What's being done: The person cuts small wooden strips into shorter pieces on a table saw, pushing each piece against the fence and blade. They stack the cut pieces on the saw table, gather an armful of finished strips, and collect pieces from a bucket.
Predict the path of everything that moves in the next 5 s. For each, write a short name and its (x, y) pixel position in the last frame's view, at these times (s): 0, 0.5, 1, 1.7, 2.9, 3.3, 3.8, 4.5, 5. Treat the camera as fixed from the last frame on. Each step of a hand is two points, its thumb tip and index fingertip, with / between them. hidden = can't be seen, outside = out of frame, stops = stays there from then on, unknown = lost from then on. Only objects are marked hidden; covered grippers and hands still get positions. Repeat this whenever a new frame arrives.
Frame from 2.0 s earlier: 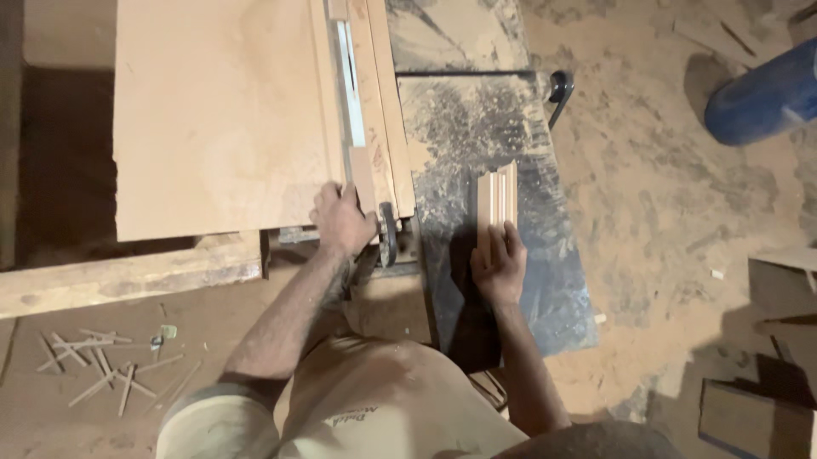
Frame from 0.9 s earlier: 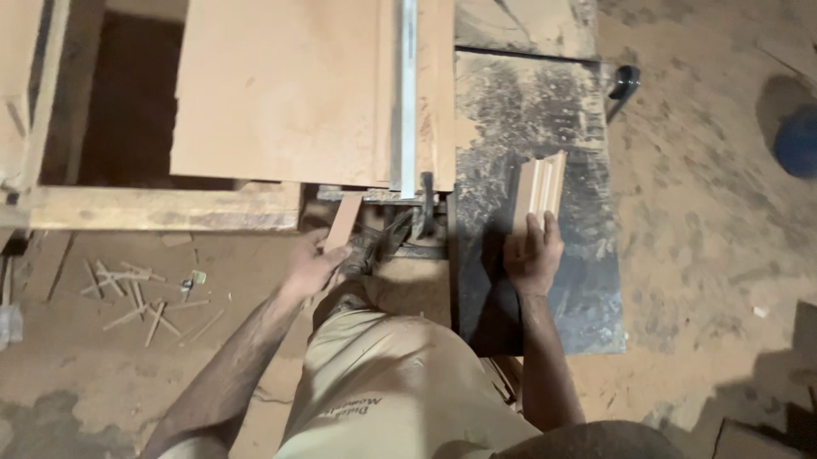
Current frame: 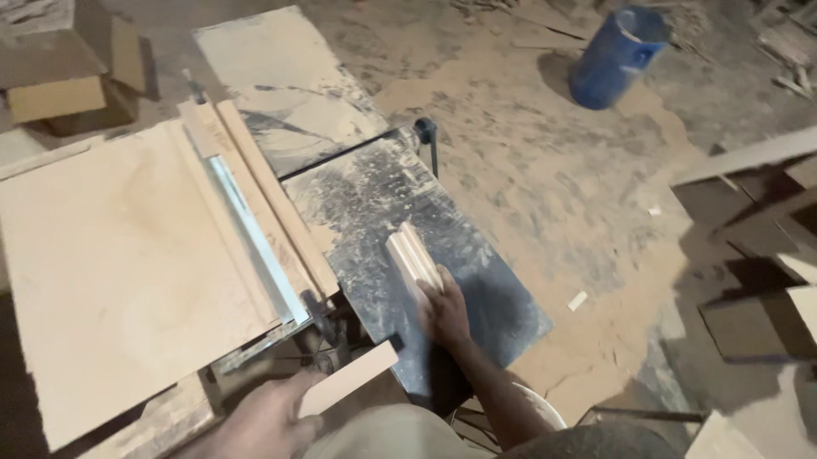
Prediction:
flat wooden strip: (347, 379) (407, 390) (404, 383) (400, 405) (373, 329) (306, 362) (250, 342) (243, 353) (239, 356)
left hand: (318, 422)/(331, 381) (389, 417)/(388, 397) (391, 414)/(390, 394) (387, 381)/(409, 397) (365, 367)/(365, 372) (340, 374)/(340, 364) (258, 353)/(273, 354) (253, 335)/(269, 313) (254, 339)/(272, 320)
right hand: (423, 304)/(421, 282) (426, 388)/(409, 360) (411, 376)/(410, 347) (432, 410)/(438, 382) (401, 354)/(394, 324) (335, 366)/(335, 349) (290, 324)/(297, 313) (247, 333)/(254, 331) (248, 335)/(256, 335)

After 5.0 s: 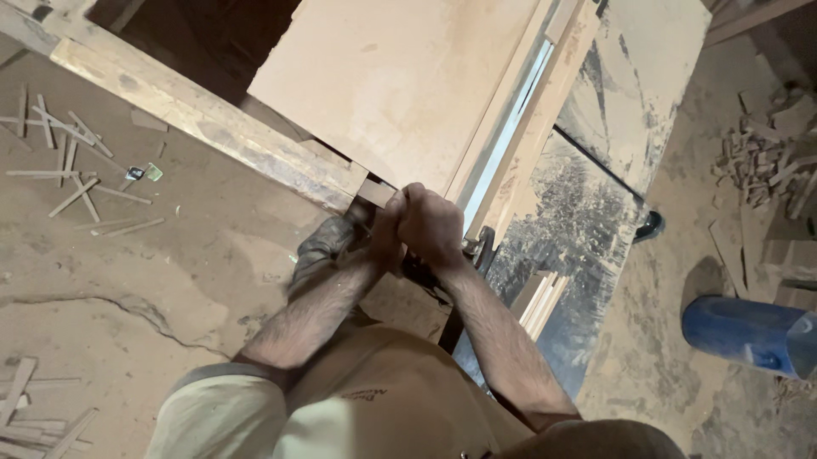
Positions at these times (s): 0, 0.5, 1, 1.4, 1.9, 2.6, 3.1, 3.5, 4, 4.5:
stack of wooden strips: (540, 303) (540, 303) (540, 303) (540, 303) (540, 303) (528, 314) (530, 306) (525, 305) (528, 298) (517, 300)
flat wooden strip: (379, 195) (385, 213) (390, 227) (345, 284) (494, 316) (493, 282) (463, 195) (461, 194) (486, 129) (550, 11)
left hand: (399, 199)/(421, 203) (404, 198)/(421, 198) (369, 188)/(382, 183) (332, 233)/(342, 234) (330, 287)/(333, 283) (485, 288)/(492, 264) (454, 196)/(458, 179) (458, 202)/(467, 177) (477, 139)/(489, 117) (551, 11)/outside
right hand: (405, 195)/(407, 201) (402, 227)/(409, 223) (398, 248)/(403, 235) (351, 312)/(350, 275) (453, 349)/(470, 334) (460, 332)/(519, 323) (492, 324)/(519, 316) (481, 329)/(512, 323) (476, 345)/(506, 335) (475, 341)/(504, 337)

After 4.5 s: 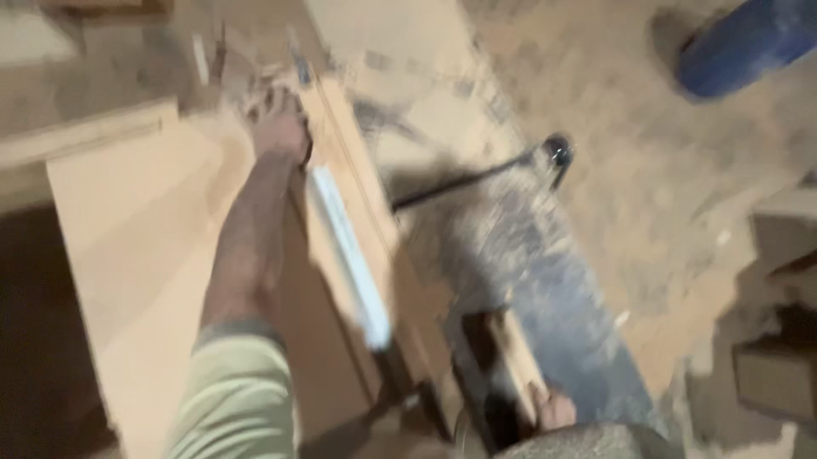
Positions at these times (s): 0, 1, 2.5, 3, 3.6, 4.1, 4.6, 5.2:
stack of wooden strips: (516, 361) (528, 393) (507, 367) (510, 380) (507, 388) (513, 388) (517, 380) (514, 370)
flat wooden strip: (294, 115) (302, 132) (302, 132) hidden hidden hidden hidden hidden
flat wooden strip: hidden (494, 372) (375, 322) (354, 265) (303, 145) (300, 134) (300, 134) hidden
flat wooden strip: hidden hidden hidden hidden hidden hidden (465, 367) (385, 342)
left hand: (296, 108)/(287, 84) (504, 357)/(485, 316) (381, 314)/(366, 291) (361, 267)/(347, 245) (296, 131)/(286, 108) (484, 355)/(470, 344) (436, 343)/(423, 317) (384, 325)/(369, 304)
right hand: (524, 397)/(541, 375) (510, 427)/(534, 402) (497, 405)/(508, 378) (505, 423)/(519, 394) (511, 433)/(517, 409) (502, 424)/(514, 400) (499, 413)/(516, 378) (504, 405)/(518, 377)

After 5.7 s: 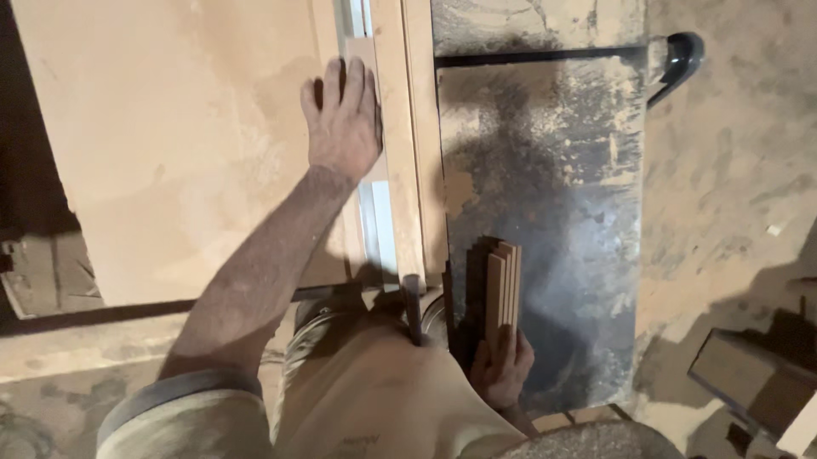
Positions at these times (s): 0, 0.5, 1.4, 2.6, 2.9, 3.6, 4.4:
stack of wooden strips: (502, 302) (497, 303) (473, 295) (484, 306) (481, 315) (464, 253) (482, 285)
flat wooden strip: (368, 105) outside outside hidden hidden hidden hidden
flat wooden strip: hidden hidden (450, 338) (363, 110) (349, 20) outside hidden
left hand: (368, 108)/(361, 69) outside (454, 316)/(447, 292) (366, 115)/(362, 76) (350, 21)/outside (457, 309)/(460, 248) (378, 202)/(376, 171)
right hand: (484, 345)/(511, 325) (480, 349)/(505, 330) (474, 354)/(483, 337) (490, 347)/(503, 329) (487, 355)/(502, 341) (455, 314)/(464, 284) (475, 328)/(488, 312)

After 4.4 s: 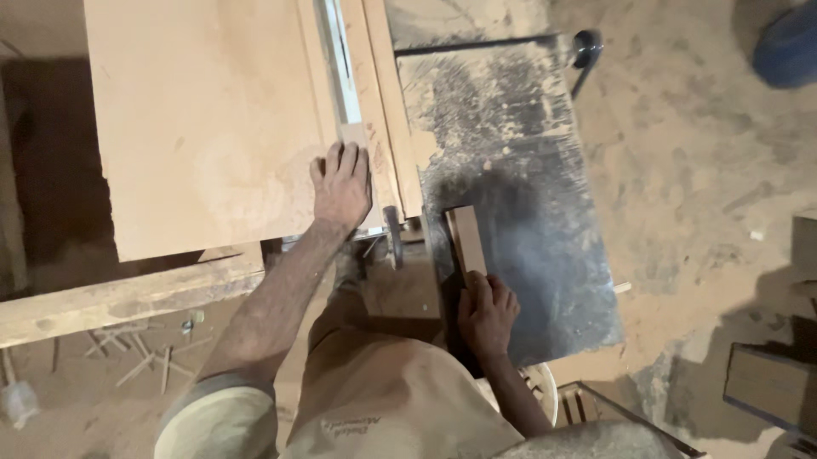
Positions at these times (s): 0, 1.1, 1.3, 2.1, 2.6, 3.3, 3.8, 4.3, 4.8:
stack of wooden strips: (466, 249) (486, 251) (452, 219) hidden hidden hidden hidden hidden hidden
flat wooden strip: (360, 168) outside outside hidden hidden hidden hidden hidden hidden
flat wooden strip: hidden hidden (402, 143) (360, 173) (343, 97) outside outside hidden hidden
flat wooden strip: hidden hidden hidden (460, 244) (460, 270) (477, 254) (386, 198) (360, 174) (350, 144)
left hand: (364, 175)/(360, 149) outside (397, 169)/(402, 134) (365, 176)/(358, 155) (343, 111)/(338, 82) outside (392, 206)/(382, 180) (363, 176)/(350, 159) (347, 150)/(345, 121)
right hand: (466, 292)/(475, 273) (478, 293)/(489, 275) (450, 270)/(454, 250) (469, 284)/(473, 269) (469, 308)/(475, 288) (468, 284)/(475, 268) (409, 252)/(420, 229) (451, 287)/(466, 267) (453, 300)/(464, 280)

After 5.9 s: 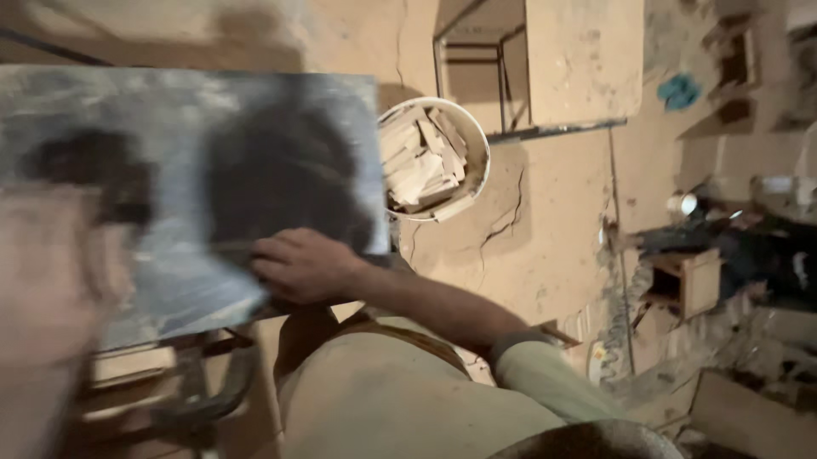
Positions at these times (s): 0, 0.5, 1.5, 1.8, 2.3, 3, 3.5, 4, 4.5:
bundle of wooden strips: (411, 166) (411, 166) (396, 161) (396, 173) (409, 170) (444, 197) (311, 196) (240, 206) (244, 182)
right hand: (268, 286)/(257, 264) (425, 216)/(427, 210) (391, 176)/(398, 175) (396, 175)/(393, 172) (412, 171)/(410, 163) (458, 232)/(450, 201) (395, 260)/(357, 159) (304, 229)/(258, 169) (291, 176)/(264, 138)

